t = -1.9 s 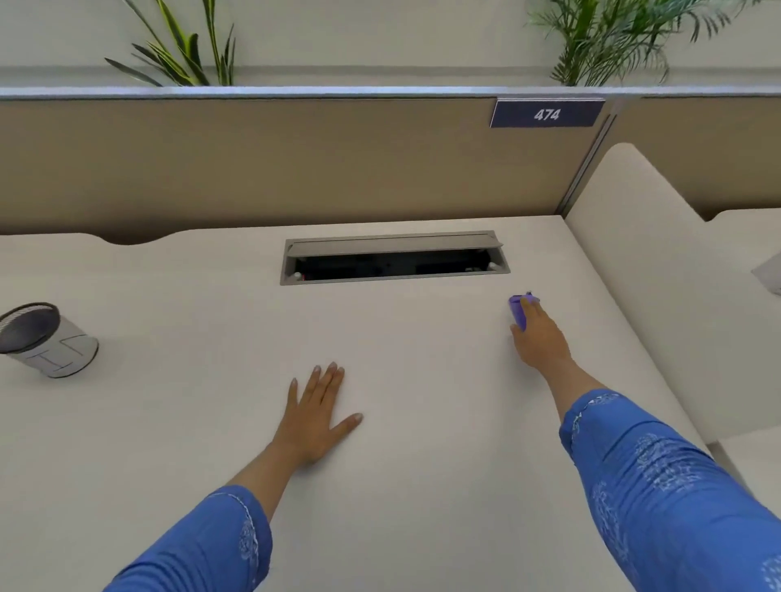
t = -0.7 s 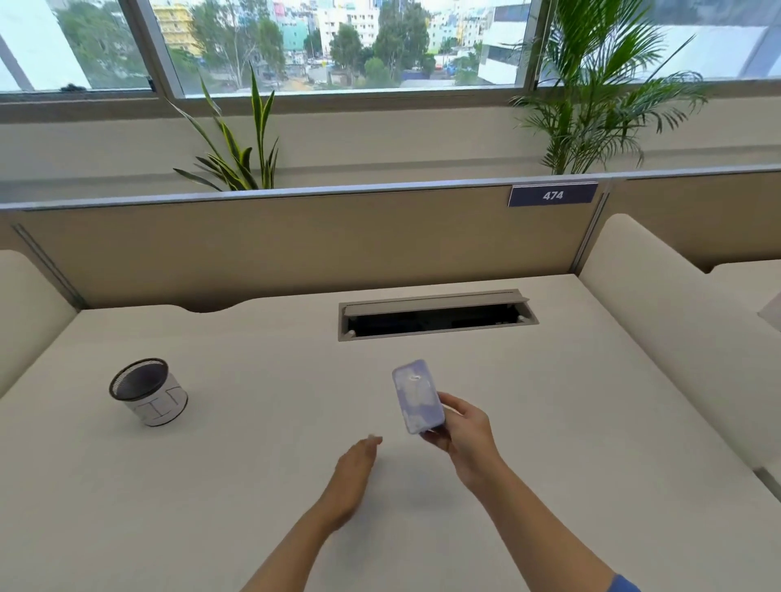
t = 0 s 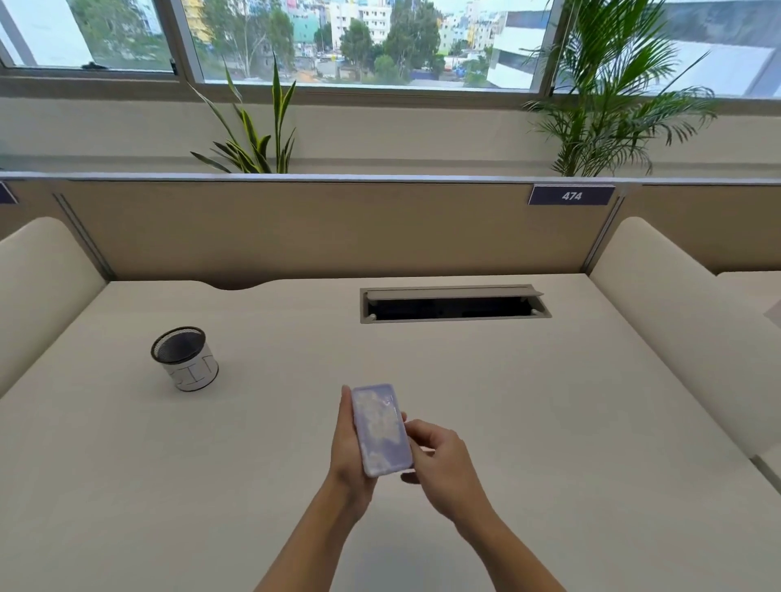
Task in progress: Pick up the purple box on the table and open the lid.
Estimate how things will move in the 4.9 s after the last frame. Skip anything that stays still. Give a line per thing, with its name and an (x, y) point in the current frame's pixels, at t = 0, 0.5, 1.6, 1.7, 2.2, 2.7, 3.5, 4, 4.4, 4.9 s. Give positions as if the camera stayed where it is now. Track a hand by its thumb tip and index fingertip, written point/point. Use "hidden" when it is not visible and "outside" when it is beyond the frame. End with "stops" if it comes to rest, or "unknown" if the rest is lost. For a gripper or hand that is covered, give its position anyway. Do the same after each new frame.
purple plastic box: (382, 431) (386, 446) (373, 427) (374, 426) (376, 418) (359, 399) (362, 403) (358, 395) (356, 390) (345, 402)
translucent plastic lid: (381, 430) (385, 445) (372, 427) (373, 425) (375, 418) (359, 399) (360, 404) (357, 393) (354, 388) (348, 386)
white particles: (381, 422) (387, 440) (374, 420) (375, 418) (377, 411) (360, 390) (362, 391) (359, 382) (357, 382) (340, 398)
left hand: (349, 388)/(398, 410) (362, 397)/(407, 423) (357, 377)/(398, 404) (357, 375)/(397, 404) (360, 366)/(401, 391) (336, 355)/(388, 374) (336, 362)/(388, 380) (336, 356)/(385, 378) (334, 357)/(381, 378) (334, 358)/(376, 375)
right hand: (399, 433)/(383, 436) (417, 388)/(412, 381) (374, 366)/(378, 371) (375, 370)/(380, 373) (377, 359)/(381, 362) (377, 445)/(377, 413) (391, 428)/(386, 424) (348, 442)/(355, 430) (352, 436)/(354, 426) (363, 415)/(363, 408)

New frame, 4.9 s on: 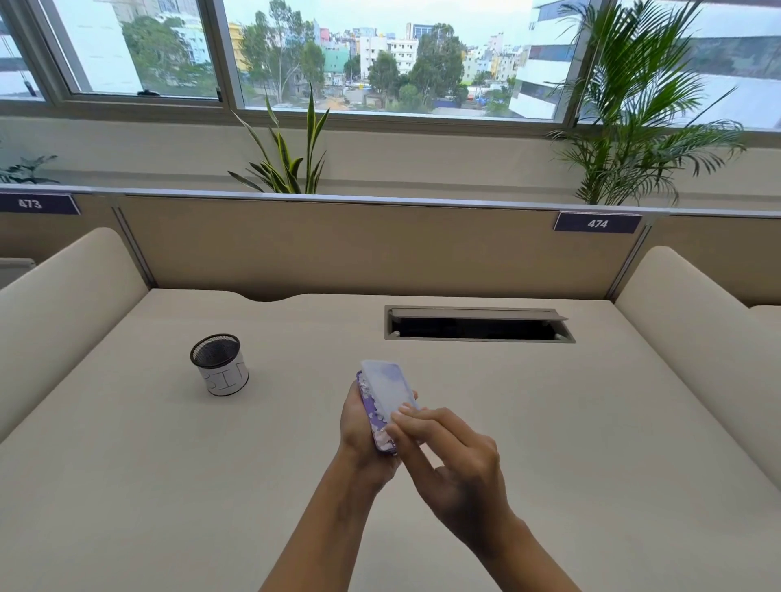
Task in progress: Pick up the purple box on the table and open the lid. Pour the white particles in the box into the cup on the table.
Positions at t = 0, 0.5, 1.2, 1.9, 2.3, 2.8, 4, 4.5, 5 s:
purple plastic box: (379, 411) (404, 410) (396, 426) (395, 399) (338, 363) (255, 329) (181, 319) stops
translucent plastic lid: (389, 393) (428, 381) (448, 473) (431, 502) (431, 502) hidden hidden hidden hidden
white particles: (373, 408) (399, 401) (392, 417) (390, 393) (334, 358) (252, 327) (181, 321) (188, 333) (193, 332)
left hand: (369, 369)/(409, 387) (381, 373)/(422, 384) (368, 394)/(411, 404) (367, 375)/(399, 373) (305, 352)/(348, 350) (225, 322)/(259, 324) (154, 310)/(167, 303) (163, 310)/(172, 303) (171, 309)/(178, 300)
right hand: (401, 423)/(399, 416) (462, 392)/(454, 393) (461, 463)/(457, 476) (449, 396)/(438, 414) (335, 397)/(351, 355) (248, 354)/(265, 326) (186, 338)/(204, 314) (221, 337)/(204, 324) (225, 335)/(212, 322)

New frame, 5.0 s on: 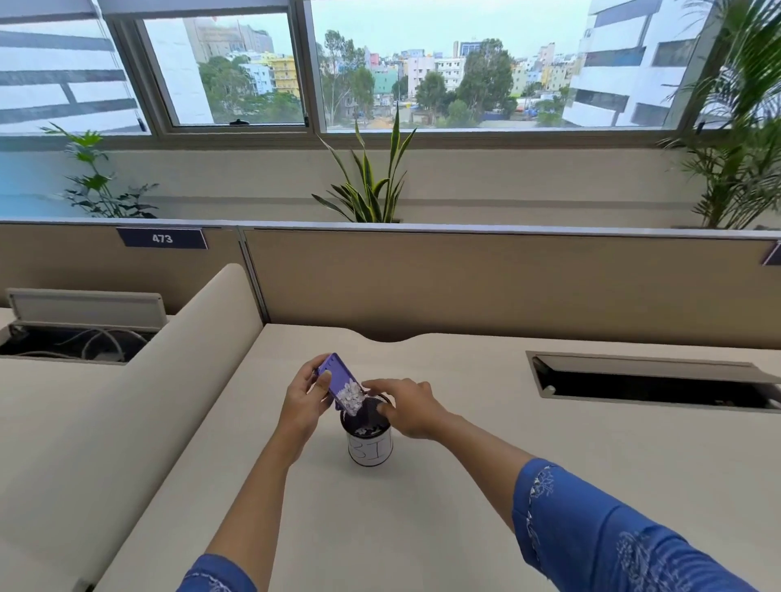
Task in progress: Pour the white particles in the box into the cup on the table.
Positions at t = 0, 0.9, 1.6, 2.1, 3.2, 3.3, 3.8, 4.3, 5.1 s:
white particles: (350, 397) (361, 414) (356, 410) (348, 411) (348, 407) hidden hidden hidden hidden
left hand: (328, 369)/(331, 356) (321, 374)/(324, 362) (315, 379)/(320, 365) (312, 376)/(317, 364) (315, 371)/(319, 359) (317, 371)/(322, 360) (321, 372)/(327, 366) (312, 369)/(315, 361) (344, 374)/(342, 356)
right hand: (383, 399)/(363, 380) (374, 426)/(354, 398) (368, 410)/(348, 380) (367, 429)/(357, 394) (368, 423)/(355, 392) (362, 425)/(346, 396) (370, 413)/(362, 406) (372, 405)/(367, 408) (376, 398)/(360, 391)

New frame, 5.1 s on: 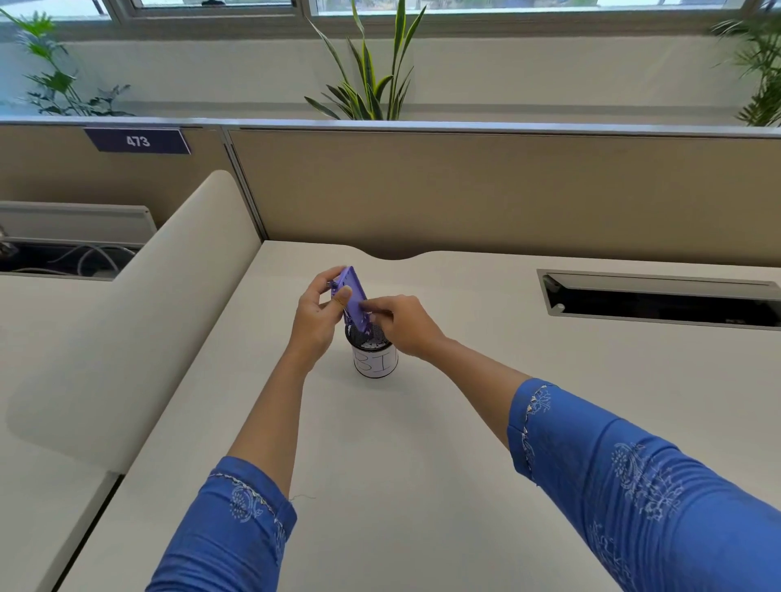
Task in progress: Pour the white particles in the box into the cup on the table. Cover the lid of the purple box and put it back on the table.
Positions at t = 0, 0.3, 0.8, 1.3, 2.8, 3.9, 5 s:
purple plastic box: (353, 299) (354, 296) (359, 297) (379, 298) (394, 311) (396, 308) (401, 310)
left hand: (348, 287)/(345, 269) (352, 288)/(352, 269) (359, 295)/(361, 267) (379, 308)/(388, 280) (383, 330)/(412, 302) (381, 278)/(373, 272) (367, 298)/(381, 289)
right hand: (382, 312)/(365, 305) (385, 314)/(366, 305) (391, 314)/(371, 310) (389, 314)/(373, 312) (411, 281)/(377, 305) (382, 306)/(377, 304) (402, 302)/(383, 318)

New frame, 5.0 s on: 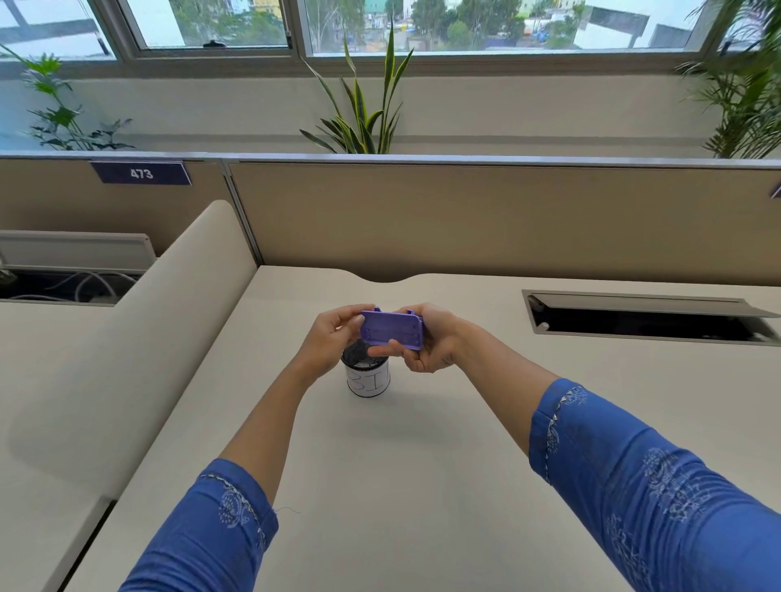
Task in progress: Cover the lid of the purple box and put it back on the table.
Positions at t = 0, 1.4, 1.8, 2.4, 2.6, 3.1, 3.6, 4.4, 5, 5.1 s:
purple plastic box: (392, 330) (483, 411) (545, 468) (567, 498) (567, 498) (562, 492) (592, 510) (631, 521) (642, 529) (640, 528)
translucent plastic lid: hidden (654, 568) (654, 568) (637, 554) (635, 558) (639, 508) (627, 513) (626, 515) (635, 520) (632, 519)
left hand: (359, 318)/(372, 310) (451, 381)/(473, 413) (534, 427)/(573, 464) (557, 464)/(573, 480) (546, 463)/(577, 483) (526, 453)/(571, 478) (559, 463)/(605, 480) (587, 473)/(633, 484) (617, 480)/(640, 495) (607, 479)/(632, 488)
right hand: (392, 322)/(374, 338) (492, 345)/(494, 396) (548, 385)/(536, 440) (648, 590)/(633, 533) (646, 589)/(636, 542) (665, 491)/(646, 494) (645, 482)/(646, 487) (650, 488)/(657, 499) (658, 495)/(670, 507) (655, 497)/(669, 509)

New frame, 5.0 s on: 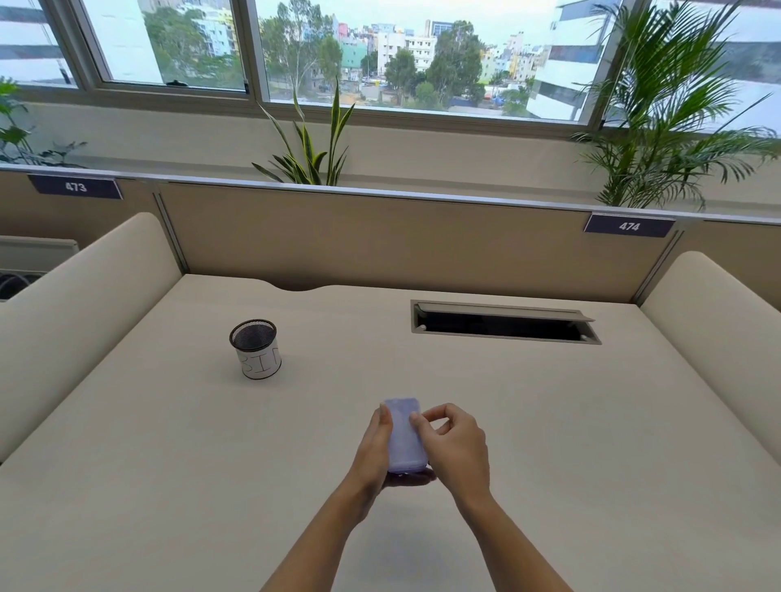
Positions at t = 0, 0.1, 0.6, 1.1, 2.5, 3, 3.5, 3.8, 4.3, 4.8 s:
purple plastic box: (405, 438) (405, 438) (404, 439) (402, 434) (400, 430) (383, 421) (408, 420) (409, 419) (413, 421) (408, 400)
translucent plastic lid: (405, 435) (405, 434) (404, 436) (402, 431) (400, 428) (383, 420) (408, 417) (407, 412) (414, 410) hidden
left hand: (390, 404)/(415, 420) (387, 405)/(411, 416) (398, 410)/(411, 412) (401, 403)/(411, 399) (382, 381)/(379, 413) (352, 377)/(358, 413) (399, 420)/(395, 408) (417, 438)/(425, 425) (389, 412)/(407, 402) (382, 380)/(391, 371)
right hand: (415, 412)/(425, 422) (413, 414)/(424, 423) (412, 416)/(421, 430) (418, 398)/(411, 415) (409, 396)/(406, 404) (398, 439)/(397, 439) (426, 431)/(419, 440) (430, 430)/(427, 438) (434, 397)/(428, 416) (429, 405)/(419, 400)

